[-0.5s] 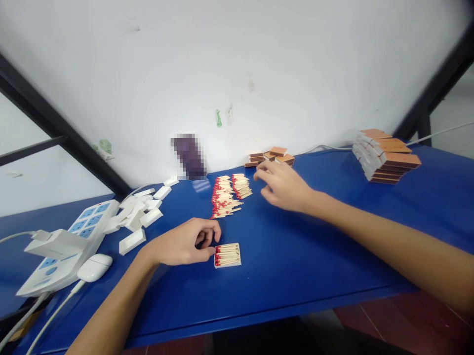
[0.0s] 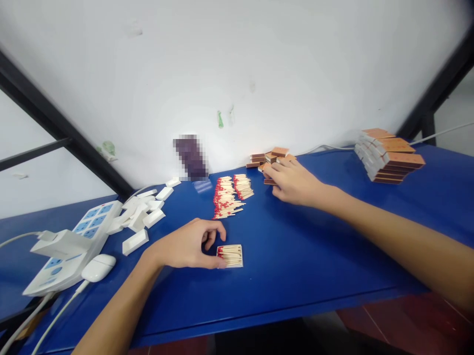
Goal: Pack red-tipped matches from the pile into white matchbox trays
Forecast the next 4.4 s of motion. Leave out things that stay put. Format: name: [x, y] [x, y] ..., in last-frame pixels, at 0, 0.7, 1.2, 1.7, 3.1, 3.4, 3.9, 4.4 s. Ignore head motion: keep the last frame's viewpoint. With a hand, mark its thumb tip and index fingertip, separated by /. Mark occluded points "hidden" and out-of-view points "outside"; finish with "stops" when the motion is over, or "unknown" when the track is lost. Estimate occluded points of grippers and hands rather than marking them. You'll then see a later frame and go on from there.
white tray filled with matches: [230, 256] [233, 234] [232, 234] [234, 236] [228, 226] stops
orange matchbox sleeve: [268, 177] [266, 200] [252, 229] [246, 232] [239, 224] stops
left hand: [228, 267]/[224, 246] [234, 244]/[223, 235] [233, 246]/[222, 238] [242, 244]/[240, 227] [231, 222]/[229, 229] [231, 223]/[221, 234] [227, 218]/[226, 231] [232, 230]/[228, 239]
right hand: [275, 186]/[267, 180] [264, 209]/[269, 205] [259, 238]/[255, 228] [256, 241]/[251, 232] [249, 230]/[243, 223] [248, 235]/[241, 229] [245, 231]/[231, 216] [246, 232]/[232, 220]

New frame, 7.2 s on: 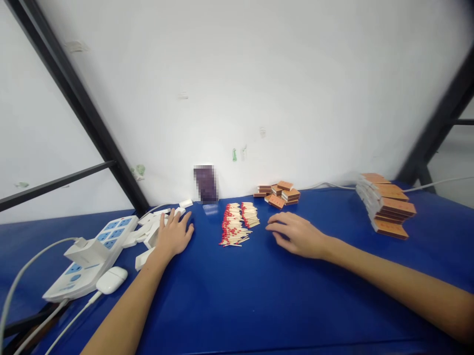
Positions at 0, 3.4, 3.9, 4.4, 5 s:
right hand: [277, 234]/[267, 231] [248, 247]/[252, 252] [244, 249]/[248, 253] unknown

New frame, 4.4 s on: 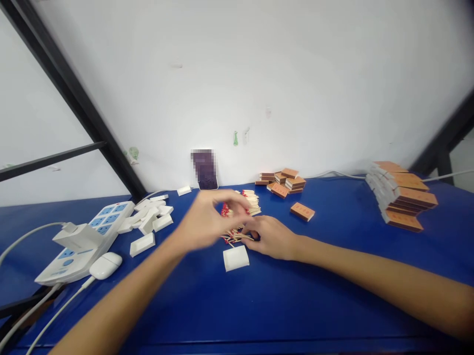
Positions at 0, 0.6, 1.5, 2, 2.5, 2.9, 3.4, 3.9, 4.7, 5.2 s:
small bunch of red-tipped matches: [233, 238] [233, 236] [233, 235] [233, 234] [235, 234] [236, 234] [238, 240] [238, 250] stops
left hand: [257, 229]/[256, 225] [225, 242]/[230, 229] [230, 237]/[211, 238] [230, 238]/[212, 239] [227, 240]/[206, 239] [232, 256]/[220, 253] [228, 243]/[218, 249] [223, 227]/[217, 234] [224, 233]/[215, 238] [223, 231]/[213, 237]

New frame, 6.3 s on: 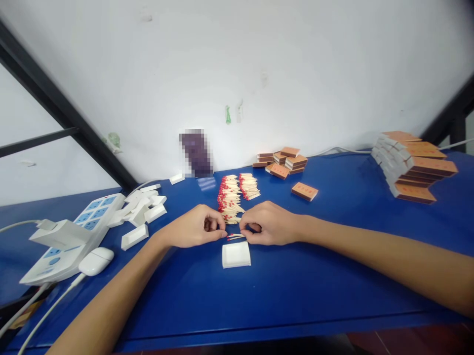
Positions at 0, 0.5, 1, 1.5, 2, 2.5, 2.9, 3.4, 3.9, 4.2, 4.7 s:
left hand: [227, 236]/[224, 239] [235, 245]/[213, 240] [233, 242]/[215, 240] [224, 242]/[224, 242] [230, 236]/[220, 235] [225, 222]/[223, 218] stops
right hand: [248, 234]/[248, 237] [246, 234]/[246, 237] [242, 238]/[246, 236] [249, 242]/[244, 237] [248, 239]/[250, 238] [244, 222]/[244, 221] [246, 221]/[248, 223] [247, 224]/[246, 226] [247, 230]/[245, 232] stops

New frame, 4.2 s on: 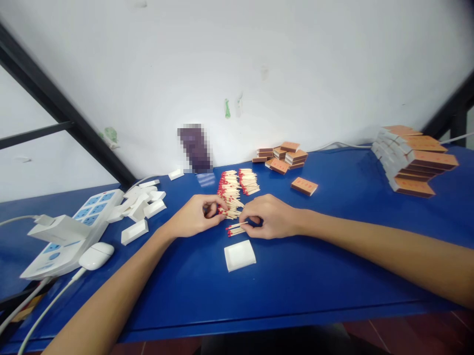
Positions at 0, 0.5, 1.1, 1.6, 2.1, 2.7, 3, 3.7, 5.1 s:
left hand: [226, 215]/[226, 214] [227, 215]/[225, 214] [226, 226]/[207, 220] [229, 227]/[209, 221] [229, 227]/[210, 221] [227, 225]/[209, 222] [226, 225]/[210, 223] [227, 217]/[225, 217] [224, 225]/[220, 226]
right hand: [246, 226]/[246, 229] [246, 226]/[246, 229] [246, 225]/[243, 227] [246, 226]/[244, 231] [245, 228]/[243, 231] [243, 229]/[244, 231] [243, 229]/[245, 232] [242, 227]/[243, 227] [244, 215]/[244, 215]

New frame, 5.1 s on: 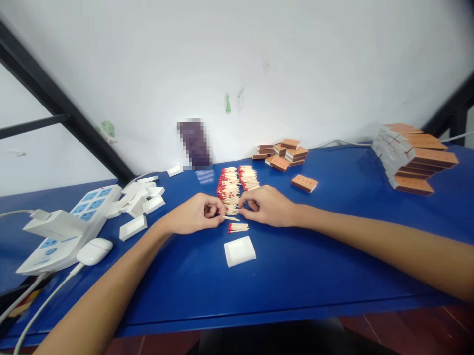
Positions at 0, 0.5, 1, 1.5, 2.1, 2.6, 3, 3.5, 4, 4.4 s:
left hand: [224, 221]/[220, 223] [224, 222]/[223, 225] [227, 219]/[227, 221] [230, 221]/[229, 223] [225, 220]/[224, 220] [227, 221]/[227, 217] [228, 218]/[228, 217] [226, 216]/[225, 219] [227, 214]/[226, 216] [229, 218]/[220, 219]
right hand: [243, 211]/[243, 212] [245, 214]/[243, 215] [246, 211]/[246, 212] [246, 206]/[247, 207] [249, 217]/[248, 218] [246, 216]/[246, 216] [247, 216]/[246, 218] stops

